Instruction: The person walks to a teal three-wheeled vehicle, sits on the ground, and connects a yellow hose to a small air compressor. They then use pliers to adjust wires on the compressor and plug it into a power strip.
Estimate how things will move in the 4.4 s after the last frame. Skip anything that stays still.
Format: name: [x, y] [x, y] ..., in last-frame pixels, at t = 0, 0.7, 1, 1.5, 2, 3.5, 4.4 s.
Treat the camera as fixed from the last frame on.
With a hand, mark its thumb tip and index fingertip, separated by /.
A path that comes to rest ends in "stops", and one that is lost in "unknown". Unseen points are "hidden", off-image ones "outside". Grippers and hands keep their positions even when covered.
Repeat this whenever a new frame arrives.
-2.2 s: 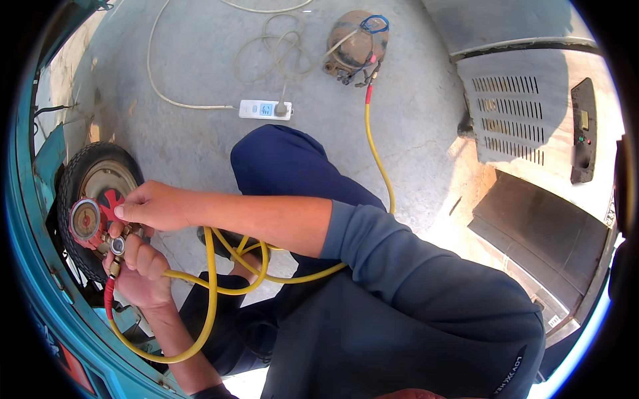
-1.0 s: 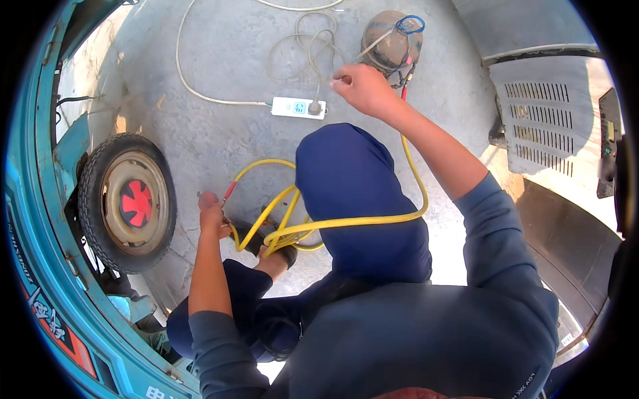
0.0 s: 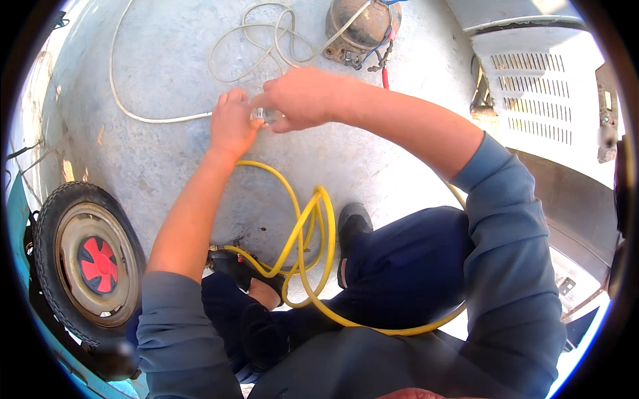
yellow hose with red ends: [308, 239] [285, 225] [292, 228] stops
left hand: [254, 123]/[257, 100] [340, 185]/[332, 183] [311, 130]/[303, 134] [336, 61]/[331, 66] [335, 53]/[333, 60] stops
right hand: [283, 128]/[262, 108] [459, 105]/[440, 106] [394, 177]/[401, 168] [335, 94]/[330, 97] [335, 69]/[327, 73] [331, 69]/[324, 71] [333, 66]/[322, 65]

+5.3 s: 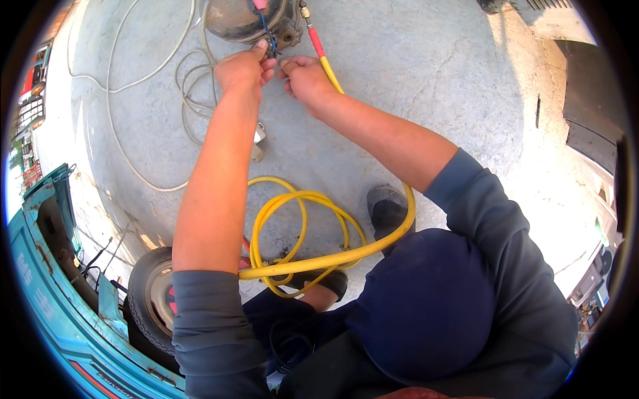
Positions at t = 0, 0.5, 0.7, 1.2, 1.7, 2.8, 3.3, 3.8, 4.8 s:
left hand: [266, 42]/[265, 49] [265, 41]/[264, 49] [265, 42]/[264, 50] [264, 41]/[263, 51] [257, 43]/[260, 53] [232, 144]/[238, 149] [294, 358]/[275, 355] [275, 385]/[267, 383] [282, 350]/[275, 323]
right hand: [281, 61]/[276, 67] [279, 58]/[275, 66] [283, 54]/[277, 63] [284, 53]/[276, 64] [275, 50]/[272, 61] [288, 88]/[283, 98] [311, 139]/[313, 128] stops

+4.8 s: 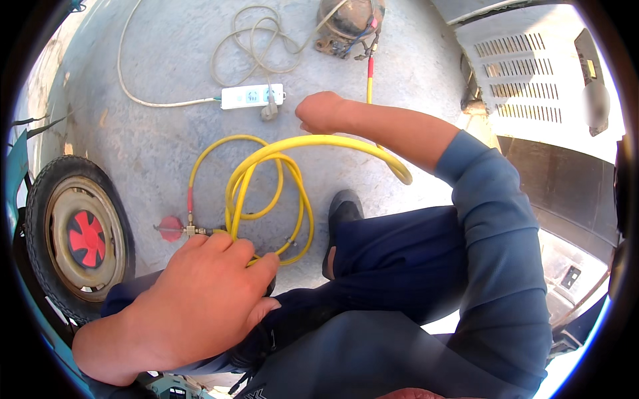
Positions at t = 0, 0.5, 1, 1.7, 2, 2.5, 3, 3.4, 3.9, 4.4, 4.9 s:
left hand: [265, 308]/[266, 265] [245, 285]/[242, 231] [248, 265]/[249, 211] [249, 276]/[247, 229] [250, 286]/[248, 247] [253, 293]/[247, 255] [250, 291]/[252, 248] [252, 285]/[255, 243] [261, 286]/[261, 245] [261, 286]/[261, 243] [260, 292]/[258, 248]
right hand: [307, 128]/[311, 123] [381, 37]/[384, 49] [372, 50]/[367, 58] [374, 49]/[372, 56] [376, 50]/[371, 56] [388, 44]/[390, 55] [328, 55]/[322, 67] [325, 66]/[333, 81] [336, 43]/[341, 64] [337, 41]/[344, 59] [334, 40]/[345, 56]

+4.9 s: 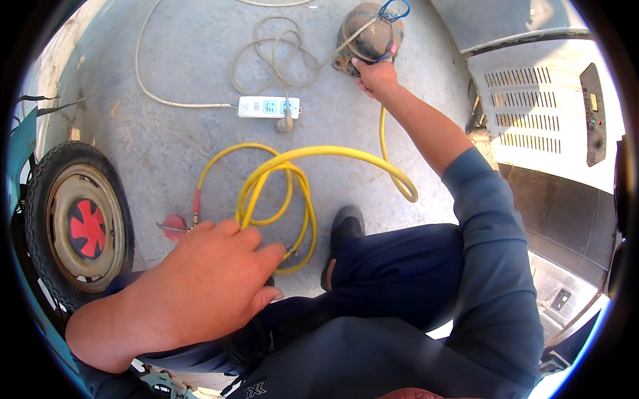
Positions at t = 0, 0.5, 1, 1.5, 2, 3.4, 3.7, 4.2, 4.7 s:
grey power cord with plug: [276, 57] [276, 57] [276, 57] [287, 40] [290, 46] [296, 42] [296, 42] [287, 51] [288, 48]
left hand: [271, 298]/[272, 256] [276, 295]/[276, 257] [340, 45]/[329, 41] [356, 13]/[352, 17] [359, 2]/[353, 3] [364, 7]/[357, 9] [369, 6]/[364, 10] [368, 12]/[368, 10] [355, 1]/[358, 1]
right hand: [352, 60]/[360, 76] [375, 50]/[383, 70] [381, 30]/[384, 43] [386, 31]/[387, 41] [387, 33]/[385, 43] [389, 25]/[390, 29] [389, 25]/[391, 25] [394, 28]/[395, 33] [395, 28]/[393, 34]

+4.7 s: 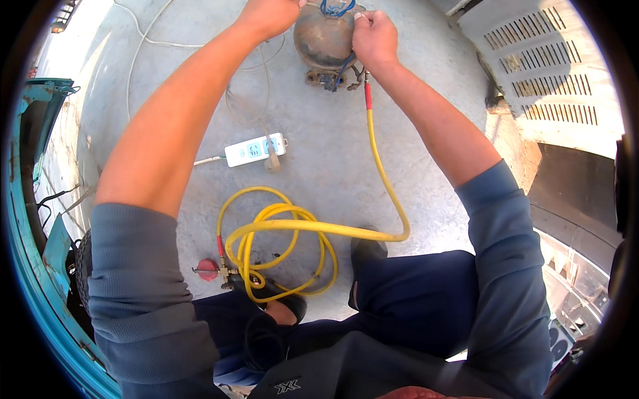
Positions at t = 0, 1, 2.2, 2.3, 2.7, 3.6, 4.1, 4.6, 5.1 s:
grey power cord with plug: [254, 83] [234, 68] [242, 66] [243, 64] [242, 65] [241, 66] [240, 60] [238, 63] [234, 66]
looped blue wire: [337, 8] [326, 23] [338, 34] [340, 32] [338, 32] [335, 32] [329, 32] [326, 31] [334, 31]
left hand: [299, 6]/[304, 3] [320, 17]/[326, 13] [324, 29]/[301, 12] [324, 28]/[302, 12] [326, 31]/[313, 19] [321, 26]/[323, 23] [328, 16]/[327, 14] [322, 21]/[326, 14] [329, 17]/[324, 9]
right hand: [357, 16]/[360, 22] [337, 11]/[337, 16] [320, 14]/[337, 17] [316, 14]/[336, 17] [309, 16]/[336, 15] [355, 14]/[352, 15] [351, 24]/[347, 22] [350, 22]/[348, 11] [357, 7]/outside

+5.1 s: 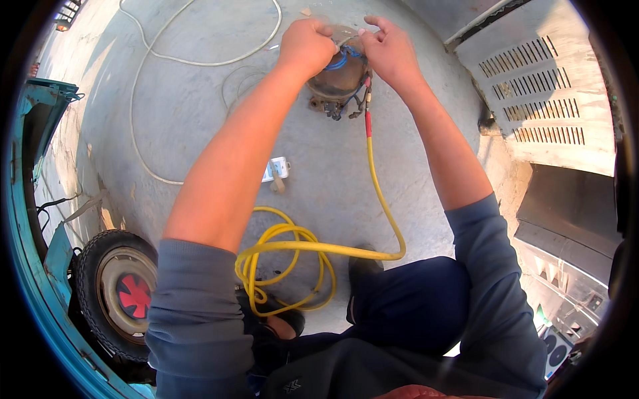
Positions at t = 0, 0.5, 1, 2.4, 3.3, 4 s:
grey power cord with plug: [243, 90] [245, 88] [246, 93] [252, 104] [257, 105] [269, 115]
looped blue wire: [338, 59] [341, 60] [340, 55] [334, 58] [330, 51] [322, 50]
left hand: [334, 45]/[329, 36] [329, 56]/[326, 58] [330, 44]/[327, 43] [329, 38]/[322, 55] [328, 42]/[322, 50] [325, 42]/[317, 46]
right hand: [361, 36]/[364, 26] [338, 37]/[351, 43] [353, 28]/[361, 35] [329, 37]/[343, 43] [329, 33]/[335, 43] [331, 41]/[333, 43]

